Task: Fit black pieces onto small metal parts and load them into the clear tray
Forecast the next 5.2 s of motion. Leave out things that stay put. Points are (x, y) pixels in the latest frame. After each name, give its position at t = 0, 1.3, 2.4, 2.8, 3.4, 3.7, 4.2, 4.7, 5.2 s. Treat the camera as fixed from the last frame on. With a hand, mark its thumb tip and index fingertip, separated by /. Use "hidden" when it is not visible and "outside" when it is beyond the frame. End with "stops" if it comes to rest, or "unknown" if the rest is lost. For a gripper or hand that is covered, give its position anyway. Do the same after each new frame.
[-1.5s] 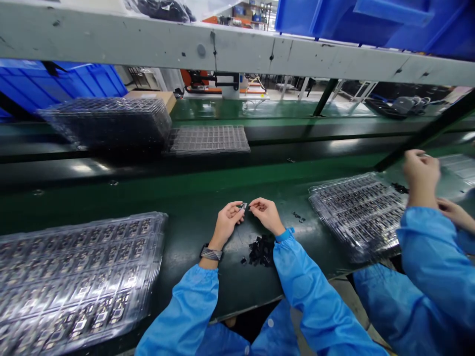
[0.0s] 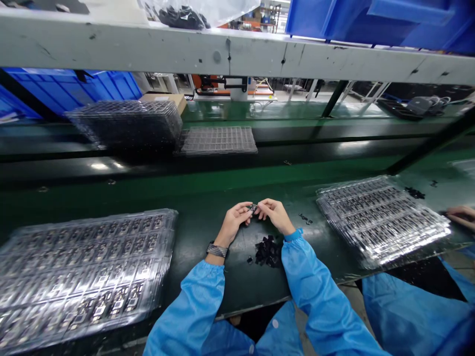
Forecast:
small metal part: (253, 209) (235, 211) (3, 325) (27, 331) (58, 320) (55, 322) hidden hidden hidden
small black plastic piece: hidden hidden hidden hidden hidden hidden hidden (246, 223) (250, 212)
left hand: (253, 213)/(252, 205) (238, 220)/(234, 207) (22, 322)/(28, 301) (43, 328)/(47, 309) (66, 317)/(67, 314) (69, 315)/(63, 316) (41, 324)/(41, 323) (243, 235)/(243, 232) (233, 205)/(231, 207)
right hand: (257, 205)/(257, 209) (251, 236)/(254, 236) (251, 247)/(249, 249) (251, 246)/(250, 249) (250, 245)/(250, 247) (247, 244)/(250, 244) (247, 239)/(242, 237) (248, 224)/(246, 223) (252, 213)/(249, 210)

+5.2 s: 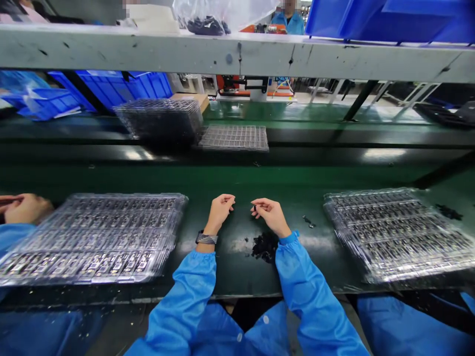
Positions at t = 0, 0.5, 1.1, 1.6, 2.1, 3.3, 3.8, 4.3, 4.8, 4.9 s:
left hand: (237, 198)/(236, 199) (252, 212)/(251, 210) (249, 214)/(250, 216) (250, 218)/(248, 219) (236, 174)/(235, 176) (233, 185)/(230, 185) (232, 197)/(230, 192) (232, 196)/(233, 187) (238, 201)/(243, 193) (240, 201)/(245, 195)

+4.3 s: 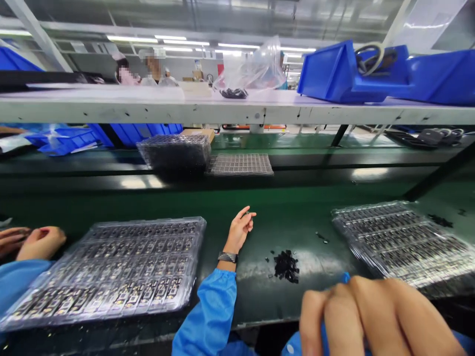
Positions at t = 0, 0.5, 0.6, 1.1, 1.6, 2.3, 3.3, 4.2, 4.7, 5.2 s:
small metal part: hidden (257, 221) (259, 220) (266, 225) (268, 226) (267, 226) (268, 225) (269, 227) (256, 221) (104, 311)
left hand: (252, 216)/(249, 208) (258, 220)/(260, 213) (259, 220)/(261, 214) (265, 227)/(267, 222) (265, 228)/(268, 223) (266, 228)/(269, 223) (268, 228)/(268, 223) (272, 230)/(270, 225) (259, 223)/(256, 221) (114, 313)/(105, 309)
right hand: outside (268, 219)/(270, 219) (267, 224)/(268, 223) (267, 225)/(267, 225) (269, 230)/(268, 226) (270, 226)/(269, 225) (270, 223)/(269, 221) (269, 225)/(270, 230) (267, 248)/(268, 244) (272, 252)/(272, 252)

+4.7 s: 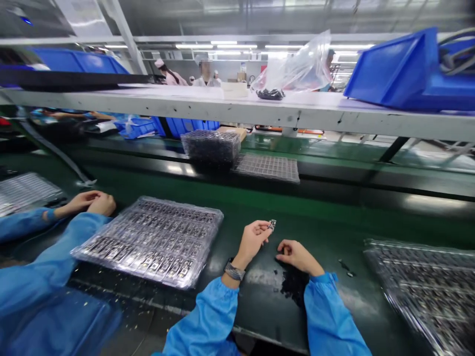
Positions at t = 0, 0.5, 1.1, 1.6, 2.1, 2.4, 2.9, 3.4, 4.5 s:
small metal part: (272, 225) (135, 266) (140, 257) hidden hidden hidden hidden hidden hidden
small black plastic piece: hidden hidden hidden (278, 249) (283, 232) stops
left hand: (275, 229)/(272, 226) (141, 270)/(136, 264) (146, 255)/(142, 256) (215, 247)/(217, 246) (285, 234)/(284, 236) (287, 235)/(286, 237) (286, 236)/(282, 235) (285, 237)/(283, 238) (281, 208)/(277, 210)
right hand: (278, 257)/(280, 253) (283, 262)/(284, 262) (281, 252)/(284, 251) (281, 253)/(278, 250) (285, 237)/(283, 235) stops

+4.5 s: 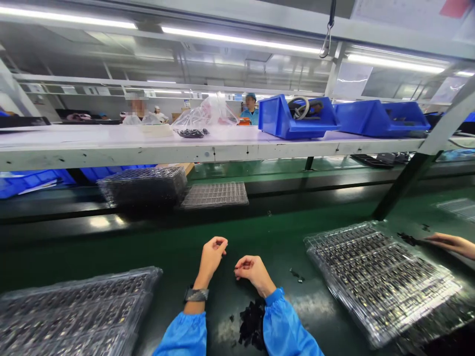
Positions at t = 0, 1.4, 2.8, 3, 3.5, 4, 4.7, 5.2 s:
small metal part: hidden (254, 211) (230, 262) stops
left hand: (228, 240)/(226, 243) (255, 209)/(254, 209) (231, 267)/(231, 263) stops
right hand: (232, 273)/(237, 269) (236, 266)/(238, 268) stops

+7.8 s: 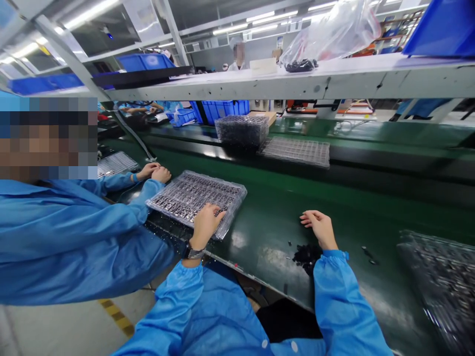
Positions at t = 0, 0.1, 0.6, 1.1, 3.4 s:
small metal part: (220, 211) (221, 211) (176, 214) (182, 216) hidden
left hand: (223, 212)/(220, 212) (224, 212)/(221, 213) (177, 217)/(179, 212) (184, 215)/(185, 212) (253, 229)/(256, 216)
right hand: (304, 211)/(303, 215) (304, 211)/(303, 215) (304, 212)/(303, 215) (303, 212)/(304, 216) (294, 220)/(295, 220)

